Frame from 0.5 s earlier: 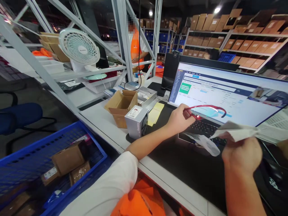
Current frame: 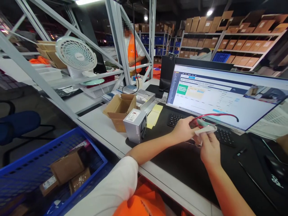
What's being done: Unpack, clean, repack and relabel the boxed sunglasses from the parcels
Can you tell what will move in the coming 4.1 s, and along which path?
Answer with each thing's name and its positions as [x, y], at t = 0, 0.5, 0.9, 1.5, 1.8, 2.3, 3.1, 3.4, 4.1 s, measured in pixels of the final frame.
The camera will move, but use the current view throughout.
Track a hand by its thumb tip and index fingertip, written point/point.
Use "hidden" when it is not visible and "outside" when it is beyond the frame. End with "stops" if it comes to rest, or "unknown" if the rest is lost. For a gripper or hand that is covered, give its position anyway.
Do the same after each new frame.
red-framed sunglasses: [203, 122] [214, 129] [207, 127] [212, 128] [211, 128] [193, 118] [202, 140] [203, 142] [200, 140]
white cleaning cloth: [203, 133] [213, 138] [214, 134] [207, 138] [219, 137] [276, 146] [210, 148] [210, 148] [213, 144]
left hand: [202, 128]/[198, 125] [206, 135]/[206, 123] [201, 132]/[206, 123] [203, 132]/[205, 122] [202, 132]/[207, 122] [196, 120]/[198, 108] [203, 145]/[209, 136] [205, 144]/[213, 140] [207, 145]/[210, 136]
right hand: [203, 129]/[197, 124] [217, 130]/[209, 126] [228, 127]/[217, 123] [217, 130]/[212, 128] [236, 130]/[227, 128] outside/[285, 135] [203, 147]/[203, 152] [201, 139]/[199, 145] [203, 142]/[203, 147]

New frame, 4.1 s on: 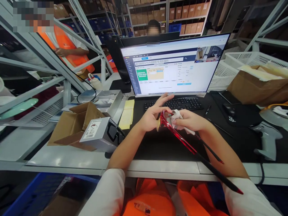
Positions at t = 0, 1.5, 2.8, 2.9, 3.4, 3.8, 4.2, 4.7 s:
red-framed sunglasses: [167, 123] [169, 129] [156, 109] [156, 107] [175, 124] [180, 120] [175, 112] [178, 113]
white cleaning cloth: [179, 120] [177, 110] [205, 112] [205, 117] [192, 126] [189, 127] [181, 114] [176, 123]
left hand: [172, 126]/[173, 115] [176, 125]/[167, 118] [154, 108]/[164, 102] [154, 108]/[165, 102] [175, 129]/[181, 114] [176, 122]/[179, 113] [178, 119]/[177, 109] [178, 119]/[176, 109]
right hand: [170, 123]/[173, 126] [169, 111]/[169, 115] [214, 98]/[196, 105] [210, 102]/[193, 111] [183, 119]/[199, 136] [179, 118]/[181, 127] [176, 114]/[178, 114] [177, 115]/[179, 117]

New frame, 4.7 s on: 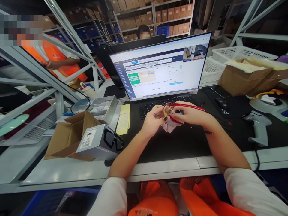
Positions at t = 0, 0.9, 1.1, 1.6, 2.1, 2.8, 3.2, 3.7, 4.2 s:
red-framed sunglasses: [171, 112] [166, 121] [168, 123] [162, 112] [149, 102] [165, 107] [167, 108] [165, 105] [156, 111]
white cleaning cloth: [171, 122] [181, 126] [175, 123] [180, 124] [198, 93] [170, 112] [175, 114] [178, 110] [217, 94]
left hand: [172, 119]/[169, 109] [170, 125]/[169, 113] [170, 125]/[169, 113] [165, 118]/[163, 107] [145, 106]/[141, 99] [164, 113]/[159, 107] [163, 113]/[161, 108] [160, 109]/[155, 102] [153, 111]/[156, 99]
right hand: [171, 115]/[173, 116] [173, 125]/[176, 127] [169, 121]/[173, 124] [172, 118]/[173, 122] [201, 90]/[193, 94] [163, 113]/[161, 118] [174, 104]/[169, 101] [177, 102]/[175, 103] [218, 94]/[207, 98]

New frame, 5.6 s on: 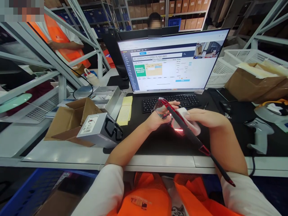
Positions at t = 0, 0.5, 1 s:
red-framed sunglasses: [173, 116] [170, 110] [147, 91]
white cleaning cloth: [188, 120] [178, 118] [199, 100]
left hand: [172, 119]/[178, 110] [171, 118]/[173, 106] [152, 97]/[149, 87]
right hand: [184, 117]/[185, 128] [171, 114]/[173, 120] [195, 94]/[195, 103]

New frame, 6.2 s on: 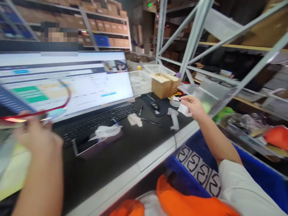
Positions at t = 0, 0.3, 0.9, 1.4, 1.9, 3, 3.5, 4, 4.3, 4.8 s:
red-framed sunglasses: [34, 114] [19, 114] [68, 121] [82, 127] [46, 122] [59, 129] [86, 127] [89, 127] [62, 122] [9, 123]
small translucent plastic sleeve: [184, 109] [115, 110] [83, 114] [83, 127] [94, 111] [74, 129] [86, 139] [88, 138] [97, 113] [94, 117]
left hand: [29, 114]/[28, 112] [26, 115]/[32, 114] [57, 122]/[75, 119] [72, 130]/[83, 122] [35, 123]/[49, 117] [41, 128]/[68, 121] [81, 128]/[92, 123] [86, 128]/[95, 124] [59, 124]/[69, 118] outside
right hand: [179, 102]/[179, 99] [112, 102]/[117, 100] [87, 116]/[94, 111] [82, 116]/[82, 115] [90, 106]/[97, 109] [75, 133]/[84, 134] [75, 124]/[77, 120] [74, 117]/[85, 121] [91, 101]/[96, 109] [99, 107]/[103, 110]

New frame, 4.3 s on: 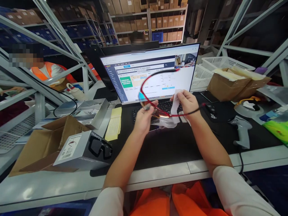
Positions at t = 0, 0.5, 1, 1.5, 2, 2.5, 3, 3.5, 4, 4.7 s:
red-framed sunglasses: [153, 105] [133, 99] [137, 102] [141, 104] [143, 104] [144, 104] [146, 106] [152, 117] [146, 103] [154, 102]
small translucent plastic sleeve: [176, 104] [169, 106] [173, 110] [175, 110] [177, 109] [176, 109] [178, 110] [175, 112] [175, 93] [159, 104]
left hand: [154, 106]/[155, 103] [131, 101]/[126, 95] [138, 104]/[132, 98] [138, 105]/[134, 97] [139, 105]/[133, 97] [140, 105]/[134, 97] [141, 106]/[136, 97] [150, 115]/[147, 104] [146, 101]/[147, 100] [155, 106]/[150, 100]
right hand: [177, 92]/[173, 99] [176, 98]/[176, 102] [176, 99]/[175, 102] [175, 99]/[175, 102] [175, 100]/[175, 103] [175, 101]/[175, 103] [175, 102]/[174, 102] [171, 110]/[175, 115] [168, 100]/[167, 95] [199, 84]/[188, 79]

